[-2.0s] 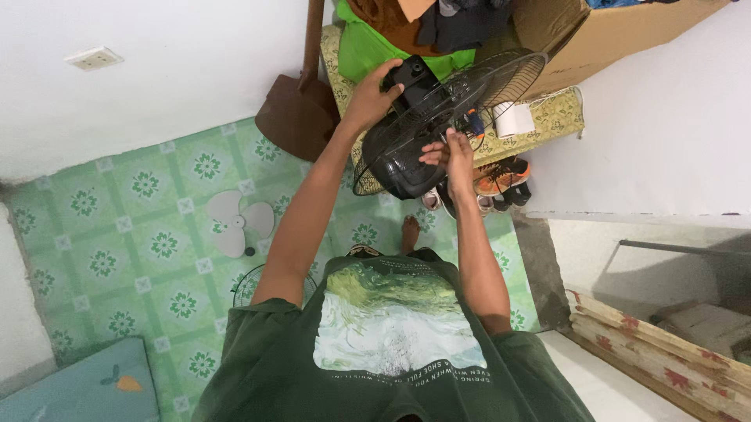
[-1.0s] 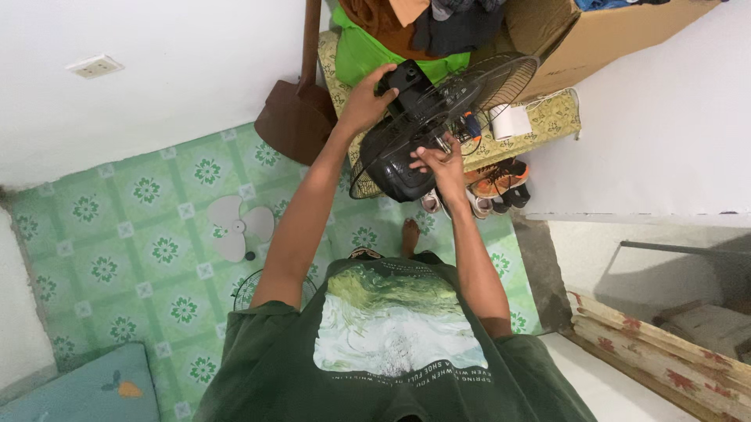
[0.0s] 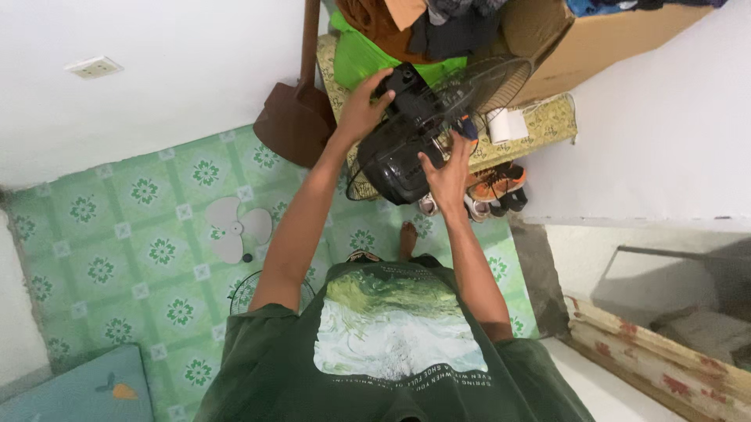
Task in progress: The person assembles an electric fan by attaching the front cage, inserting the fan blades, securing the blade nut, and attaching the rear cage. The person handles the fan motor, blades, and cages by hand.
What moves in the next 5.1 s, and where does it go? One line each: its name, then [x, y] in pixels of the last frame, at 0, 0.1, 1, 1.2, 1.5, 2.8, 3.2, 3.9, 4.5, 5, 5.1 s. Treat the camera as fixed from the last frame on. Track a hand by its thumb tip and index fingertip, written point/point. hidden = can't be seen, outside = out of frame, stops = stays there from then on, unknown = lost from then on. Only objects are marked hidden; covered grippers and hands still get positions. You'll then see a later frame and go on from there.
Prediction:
right hand: [421, 154]/[450, 129] [421, 151]/[447, 124] [432, 133]/[453, 123] [436, 132]/[454, 123] [423, 144]/[443, 132] [415, 154]/[454, 123] [415, 157]/[451, 123] [418, 152]/[446, 124] [413, 150]/[439, 131] [423, 140]/[435, 142] [431, 132]/[429, 145]

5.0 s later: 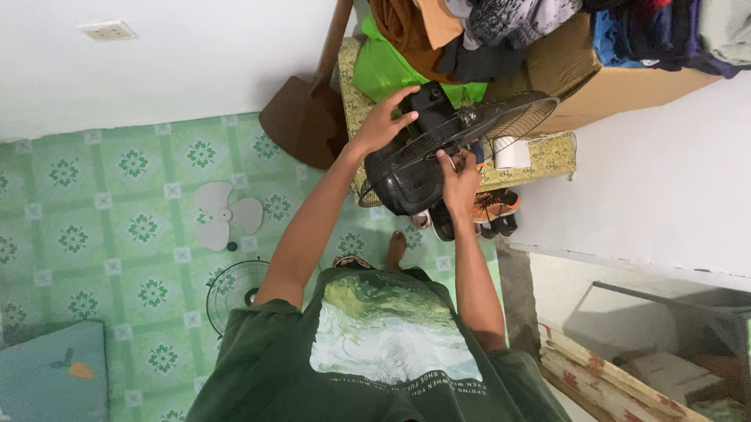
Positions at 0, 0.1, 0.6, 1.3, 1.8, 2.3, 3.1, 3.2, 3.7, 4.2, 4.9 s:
left hand: [418, 116]/[419, 87] [418, 116]/[417, 88] [417, 118]/[417, 89] [416, 117]/[416, 89] [414, 118]/[414, 90] [429, 152]/[424, 112] [409, 140]/[422, 113] [413, 141]/[424, 114] stops
right hand: [442, 153]/[452, 156] [452, 147]/[445, 158] [435, 156]/[455, 151] [433, 161]/[452, 153] [455, 148]/[440, 163] [438, 156]/[456, 148] [446, 150]/[449, 157] [459, 144]/[441, 157] [440, 152]/[453, 155] stops

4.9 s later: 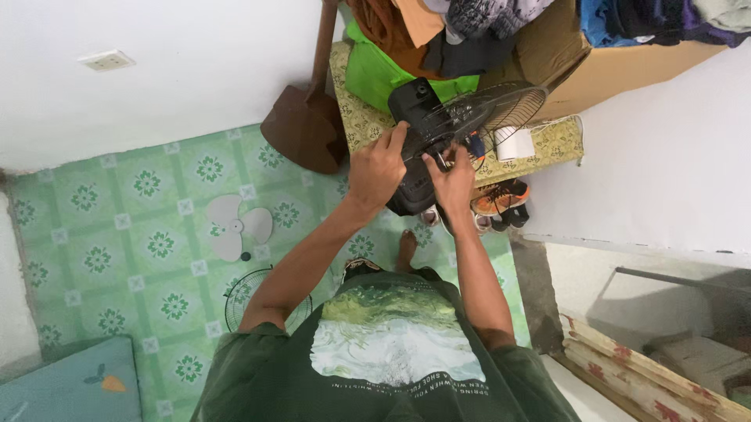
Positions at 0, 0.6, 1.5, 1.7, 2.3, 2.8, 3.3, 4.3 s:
right hand: [426, 155]/[448, 149] [424, 157]/[448, 150] [445, 142]/[427, 161] [429, 151]/[449, 151] [440, 142]/[437, 154] [431, 149]/[443, 149] [427, 150]/[445, 148] [440, 142]/[443, 143]

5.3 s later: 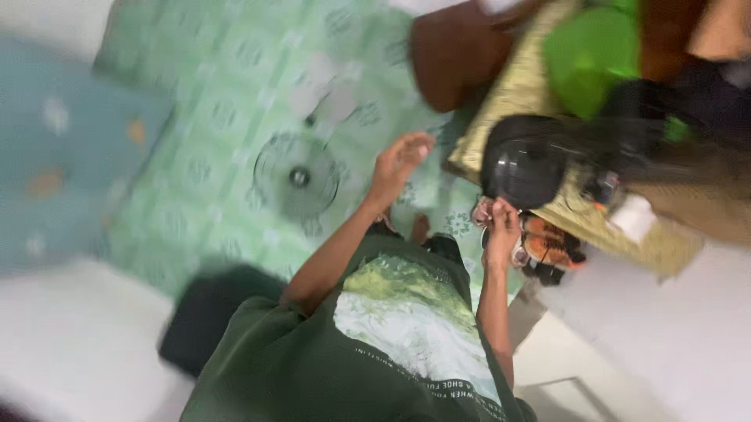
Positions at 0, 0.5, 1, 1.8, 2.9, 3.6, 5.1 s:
white three-blade fan propeller: [322, 89] [322, 89] [322, 89] hidden [281, 137] [278, 192] [353, 280]
left hand: [423, 151]/[428, 138] [257, 228]/[256, 216] [238, 237]/[240, 231] [253, 203]/[255, 200] [262, 225]/[262, 221] [279, 216]/[289, 206] [327, 301]/[334, 287]
right hand: [498, 205]/[495, 200] [389, 204]/[389, 197] [324, 190]/[326, 187] [291, 157]/[294, 158] [282, 152]/[285, 149] [311, 237]/[310, 236] [353, 349]/[362, 328]

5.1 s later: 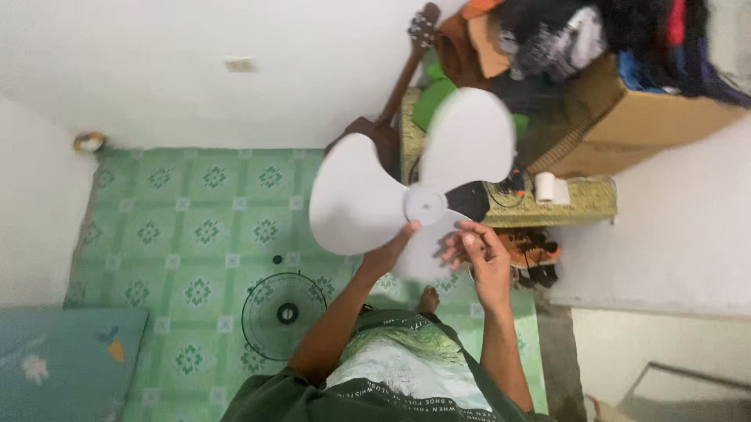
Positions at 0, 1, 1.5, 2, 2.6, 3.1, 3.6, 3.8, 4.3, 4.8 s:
white three-blade fan propeller: [425, 205] [533, 257] [509, 232] [487, 220] [511, 253] [528, 288] [522, 283] [521, 284] [516, 271] [500, 259]
left hand: [417, 226]/[413, 217] [467, 247]/[482, 236] [451, 191]/[453, 171] [425, 116]/[431, 105] [472, 216]/[471, 217] [477, 202]/[477, 207] [482, 206]/[481, 211] [482, 208]/[483, 211] [482, 212]/[484, 215] [479, 216]/[480, 212]
right hand: [468, 239]/[462, 224] [540, 265]/[547, 243] [510, 246]/[539, 226] [478, 235]/[514, 223] [503, 259]/[542, 263] [512, 289]/[543, 297] [509, 287]/[538, 291] [508, 287]/[538, 292] [502, 278]/[533, 279] [491, 266]/[527, 265]

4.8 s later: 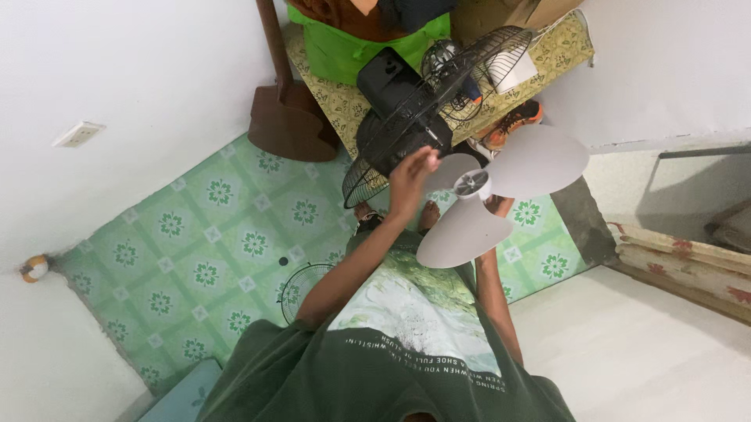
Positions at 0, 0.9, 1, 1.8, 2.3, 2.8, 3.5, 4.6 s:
white three-blade fan propeller: [473, 184] [458, 158] [457, 157] [454, 156] [450, 157] [449, 143] [446, 134] [446, 134]
left hand: [432, 158]/[431, 149] [363, 104]/[355, 80] [377, 86]/[361, 56] [395, 83]/[379, 69] [394, 85]/[379, 70] [397, 93]/[378, 78] [343, 96]/[335, 82] [360, 245]/[351, 242]
right hand: [467, 197]/[502, 176] [447, 182]/[484, 156] [447, 181]/[480, 153] [444, 182]/[477, 153] [438, 179]/[463, 147] [436, 172]/[461, 142] [447, 171]/[479, 132] [468, 157]/[477, 119]

